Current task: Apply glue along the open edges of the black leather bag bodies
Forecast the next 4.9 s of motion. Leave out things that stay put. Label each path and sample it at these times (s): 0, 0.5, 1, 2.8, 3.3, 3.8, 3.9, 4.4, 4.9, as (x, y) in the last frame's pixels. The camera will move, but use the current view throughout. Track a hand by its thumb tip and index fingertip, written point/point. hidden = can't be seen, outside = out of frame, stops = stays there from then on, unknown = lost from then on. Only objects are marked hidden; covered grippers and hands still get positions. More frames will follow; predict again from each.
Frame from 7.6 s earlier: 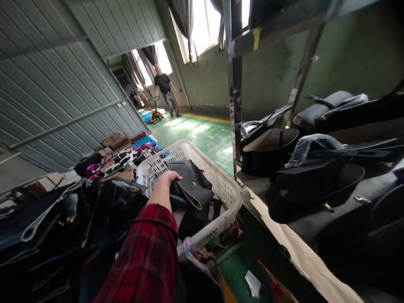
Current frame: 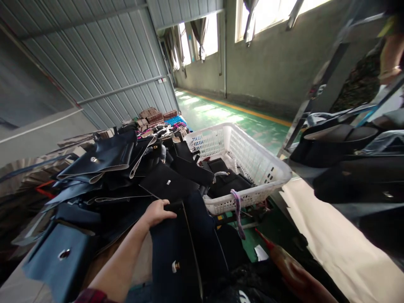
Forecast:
glue bottle with red nozzle: hidden hidden (286, 267) (266, 240) (261, 232) (257, 227) (257, 227) (258, 234) (258, 247)
black leather bag body with metal clasp: (180, 248) (191, 185) (165, 225) (186, 229) (192, 220) stops
left hand: (175, 216)/(170, 214) (173, 181)/(169, 178) (147, 267)/(139, 296) (165, 226)/(167, 213) (172, 212)/(174, 207) (175, 212)/(175, 209) stops

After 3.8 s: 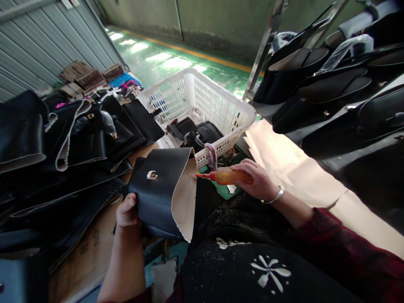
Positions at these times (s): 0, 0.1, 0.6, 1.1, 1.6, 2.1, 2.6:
glue bottle with red nozzle: (227, 176) (227, 176) (229, 181) (230, 192) (225, 180) (228, 202) (230, 186)
right hand: (232, 179)/(231, 171) (232, 179)/(230, 171) (233, 183)/(231, 176) (237, 193)/(233, 185) (230, 183)/(229, 174) (235, 207)/(231, 196) (236, 190)/(234, 181)

